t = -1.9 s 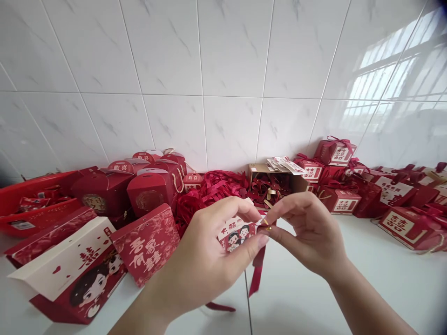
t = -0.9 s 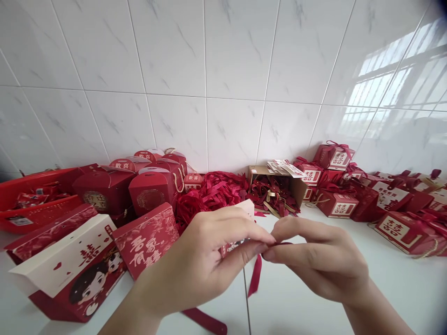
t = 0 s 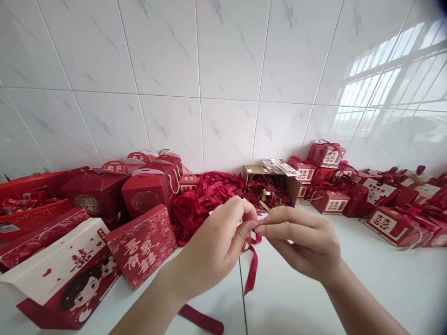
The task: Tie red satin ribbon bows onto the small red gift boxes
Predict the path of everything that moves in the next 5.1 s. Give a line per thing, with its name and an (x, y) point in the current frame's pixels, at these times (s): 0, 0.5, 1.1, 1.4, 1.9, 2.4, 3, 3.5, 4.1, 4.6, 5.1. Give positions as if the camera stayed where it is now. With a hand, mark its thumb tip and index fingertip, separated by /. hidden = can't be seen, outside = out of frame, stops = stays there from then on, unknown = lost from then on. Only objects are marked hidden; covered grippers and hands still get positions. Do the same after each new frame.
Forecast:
red and cream gift box with bride in white dress and groom: (243, 242) (231, 231) (239, 222) (249, 227) (251, 229) (252, 234) (244, 234) (240, 244) (241, 247) (247, 244) (250, 251)
dark red handle strap with gold stud: hidden (255, 209) (274, 228) hidden hidden hidden hidden (214, 209) (229, 238) (231, 229) (238, 240)
left hand: (250, 218)/(254, 226) (225, 221)/(225, 206) (235, 199)/(232, 205) (246, 209)/(250, 209) (247, 211)/(253, 210) (250, 217)/(253, 213) (244, 215)/(232, 195) (217, 208)/(215, 211) (222, 229)/(244, 223) (242, 222)/(251, 214) (244, 234)/(255, 227)
right hand: (272, 231)/(256, 237) (264, 206)/(264, 207) (259, 208)/(256, 207) (264, 213)/(259, 213) (266, 214)/(258, 215) (262, 211)/(264, 208) (252, 213)/(258, 219) (255, 224)/(260, 226) (262, 249)/(258, 255) (260, 243)/(258, 250) (262, 244)/(263, 248)

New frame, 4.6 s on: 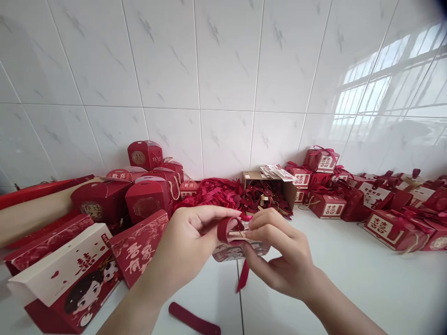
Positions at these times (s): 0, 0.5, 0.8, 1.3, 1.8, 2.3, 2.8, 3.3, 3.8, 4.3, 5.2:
red and cream gift box with bride in white dress and groom: (237, 243) (240, 249) (238, 246) (240, 247) (241, 254) (238, 252) (276, 244) (417, 140) outside hidden hidden
dark red handle strap with gold stud: (224, 230) (230, 240) (232, 248) (230, 249) (228, 245) (229, 223) (250, 203) (442, 135) hidden hidden hidden
red floral gift box with gold characters: (139, 248) (139, 248) (139, 248) (139, 248) (139, 248) (139, 248) (139, 248) (139, 248) (139, 248) (139, 248) (152, 248)
left hand: (235, 224)/(242, 217) (236, 235)/(245, 228) (230, 246)/(243, 237) (225, 238)/(239, 242) (233, 235)/(239, 241) (236, 222)/(232, 194) (225, 202)/(214, 181) (225, 203)/(214, 181) unknown
right hand: (251, 243)/(247, 248) (252, 243)/(252, 246) (252, 242)/(249, 245) (254, 239)/(239, 223) (257, 240)/(252, 243) (249, 231)/(253, 236) (277, 224)/(277, 225) (396, 179)/(428, 172) (366, 179)/(384, 169) (301, 202)/(293, 197) (223, 258)/(226, 256)

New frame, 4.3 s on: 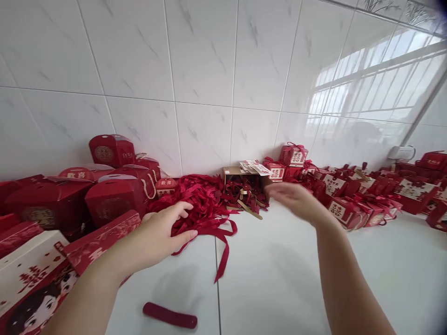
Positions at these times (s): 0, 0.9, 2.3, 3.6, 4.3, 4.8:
red floral gift box with gold characters: (98, 244) (114, 253) (115, 208) (173, 244) stops
dark red handle strap with rounded ends: (170, 316) (170, 316) (197, 263) (222, 254) (224, 274) (225, 267)
left hand: (193, 227)/(191, 209) (126, 235)/(132, 218) (104, 171)/(100, 176) (188, 217)/(201, 206) (214, 242)/(218, 252) (213, 245)/(213, 249)
right hand: (271, 195)/(265, 191) (198, 254)/(203, 252) (207, 272)/(202, 273) (222, 228)/(221, 225) (224, 255)/(218, 247) (221, 251)/(223, 250)

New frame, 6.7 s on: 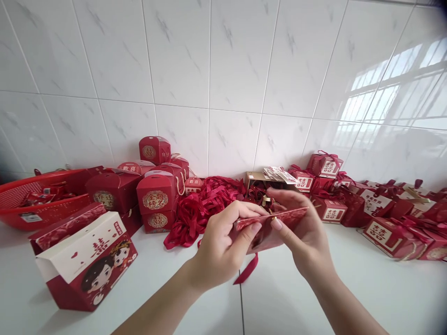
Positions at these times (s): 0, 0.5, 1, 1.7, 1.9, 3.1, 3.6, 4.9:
red floral gift box with gold characters: (267, 230) (270, 234) (250, 255) (261, 250) (264, 249) (275, 235) (273, 237) (242, 247)
dark red handle strap with rounded ends: (257, 238) (229, 218) (227, 222) (237, 239) (239, 237) (255, 267) (256, 270) (243, 205)
left hand: (260, 227)/(264, 224) (245, 221)/(239, 215) (229, 208)/(214, 203) (244, 230)/(265, 221) (253, 228)/(262, 223) (267, 262)/(271, 259) (260, 256)/(273, 255) (255, 212)/(241, 201)
right hand: (273, 219)/(282, 201) (274, 219)/(287, 223) (255, 255)/(269, 247) (261, 251)/(274, 243) (264, 245)/(277, 239) (277, 255)/(298, 267) (276, 257)/(302, 274) (260, 233)/(262, 219)

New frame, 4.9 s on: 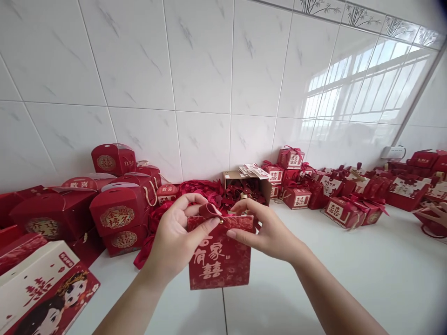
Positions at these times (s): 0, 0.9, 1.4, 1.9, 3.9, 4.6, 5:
red floral gift box with gold characters: (220, 251) (329, 170) stops
red and cream gift box with large cartoon couple faces: (40, 296) (40, 296) (95, 284) (121, 278) hidden (186, 241) (186, 241)
tan handle strap with gold stud: hidden (252, 215) (252, 215) (252, 215) (268, 238) (237, 261) (261, 287)
left hand: (222, 216)/(209, 207) (188, 201)/(170, 181) unknown
right hand: (230, 235)/(232, 220) (330, 179)/(334, 171) unknown

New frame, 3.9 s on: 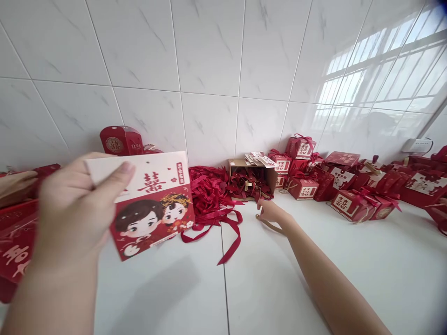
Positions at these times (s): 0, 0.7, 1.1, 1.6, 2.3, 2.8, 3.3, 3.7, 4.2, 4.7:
red and cream gift box with large cartoon couple faces: hidden (188, 220) (188, 220) (188, 220) (188, 220) (188, 220) (188, 220) (188, 220) (197, 221) (218, 229)
tan handle strap with gold stud: (270, 224) (237, 241) (261, 266) (258, 272) (242, 281) (251, 281) (250, 283) (230, 290) (237, 259) (226, 239)
right hand: (255, 213)/(255, 210) (239, 219)/(236, 215) (248, 237)/(253, 225) (241, 243)/(241, 232) (235, 254)/(236, 241) (237, 255)/(240, 243) (237, 253)/(241, 244) (235, 246)/(242, 240) (248, 228)/(250, 223) (234, 214)/(233, 212)

